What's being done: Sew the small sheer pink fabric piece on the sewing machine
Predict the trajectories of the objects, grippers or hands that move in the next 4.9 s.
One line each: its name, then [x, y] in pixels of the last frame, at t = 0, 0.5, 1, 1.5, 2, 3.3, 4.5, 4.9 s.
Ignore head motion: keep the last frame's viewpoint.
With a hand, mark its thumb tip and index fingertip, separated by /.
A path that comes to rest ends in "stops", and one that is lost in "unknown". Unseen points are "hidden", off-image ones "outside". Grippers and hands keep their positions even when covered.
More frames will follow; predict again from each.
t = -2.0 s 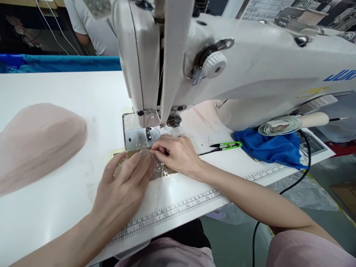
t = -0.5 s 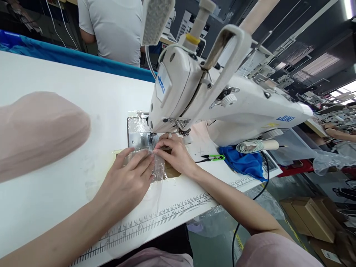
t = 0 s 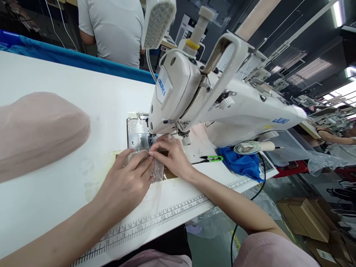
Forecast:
small sheer pink fabric piece: [152, 169] [153, 169] [155, 167] [154, 169] [154, 167] [155, 167] stops
left hand: [153, 171]/[156, 162] [154, 172]/[156, 162] [154, 172]/[157, 163] [154, 172]/[158, 162] [153, 172]/[157, 163] [154, 172]/[158, 162] [152, 160]/[158, 149] [151, 160]/[158, 148]
right hand: [151, 150]/[151, 153] [155, 151]/[156, 154] [167, 150]/[156, 148] [155, 152]/[157, 151] [161, 149]/[162, 150] [174, 136]/[166, 141] [171, 154]/[162, 153] [171, 154]/[161, 154]

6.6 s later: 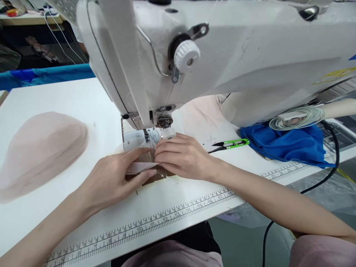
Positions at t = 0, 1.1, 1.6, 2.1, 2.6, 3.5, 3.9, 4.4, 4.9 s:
small sheer pink fabric piece: [144, 162] [146, 161] [143, 157] [141, 150] [144, 153] [143, 150] [143, 148] stops
left hand: [149, 167]/[150, 152] [144, 173]/[156, 161] [142, 166]/[154, 154] [142, 157]/[151, 143] [142, 166]/[154, 153] [140, 160]/[151, 149] [140, 158]/[154, 147] [139, 156]/[152, 145] [145, 160]/[149, 144]
right hand: [158, 157]/[158, 162] [162, 159]/[162, 164] [160, 155]/[158, 158] [158, 146]/[154, 149] [158, 149]/[153, 152] [157, 145]/[152, 147] [158, 144]/[153, 145] [159, 142]/[152, 144] [160, 140]/[153, 141]

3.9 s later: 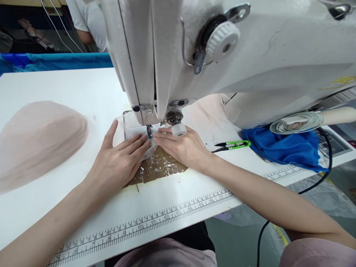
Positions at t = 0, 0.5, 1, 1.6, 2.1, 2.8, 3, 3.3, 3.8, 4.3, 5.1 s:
small sheer pink fabric piece: [146, 144] [145, 143] [145, 143] [148, 152] [151, 149] [152, 144] stops
left hand: [142, 154]/[157, 143] [141, 152]/[154, 141] [147, 156]/[152, 140] [133, 149]/[146, 140] [128, 146]/[149, 140] [134, 156]/[152, 143] [136, 156]/[152, 144] [136, 155]/[154, 144] [137, 154]/[154, 143] [144, 155]/[153, 145] [144, 155]/[151, 144]
right hand: [161, 140]/[155, 142] [162, 138]/[154, 140] [163, 137]/[155, 137] [161, 150]/[154, 156] [158, 151]/[155, 145] [156, 143]/[156, 138] [157, 142]/[156, 138] [157, 143]/[156, 138] [158, 149]/[155, 142] [159, 149]/[156, 154] [158, 150]/[157, 156]

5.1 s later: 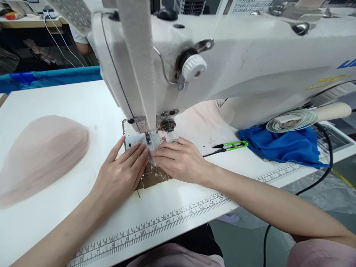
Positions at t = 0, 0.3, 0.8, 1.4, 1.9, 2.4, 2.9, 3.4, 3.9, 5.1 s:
small sheer pink fabric piece: [151, 150] [150, 149] [149, 145] [149, 145] [150, 143] [150, 144] [149, 142] [148, 195] [139, 245] outside
left hand: [144, 162]/[151, 151] [144, 161]/[151, 151] [144, 159]/[149, 147] [145, 162]/[150, 151] [146, 158]/[148, 144] [145, 154]/[146, 139] [137, 156]/[146, 143] [133, 171]/[127, 190] [135, 197]/[117, 208] [11, 247]/[57, 184]
right hand: [157, 156]/[157, 161] [158, 154]/[157, 160] [157, 151]/[152, 153] [156, 162]/[152, 156] [154, 157]/[151, 150] [156, 152]/[153, 146] [162, 156]/[154, 159] [174, 204]/[151, 188] [157, 227]/[156, 220] [44, 248]/[57, 229]

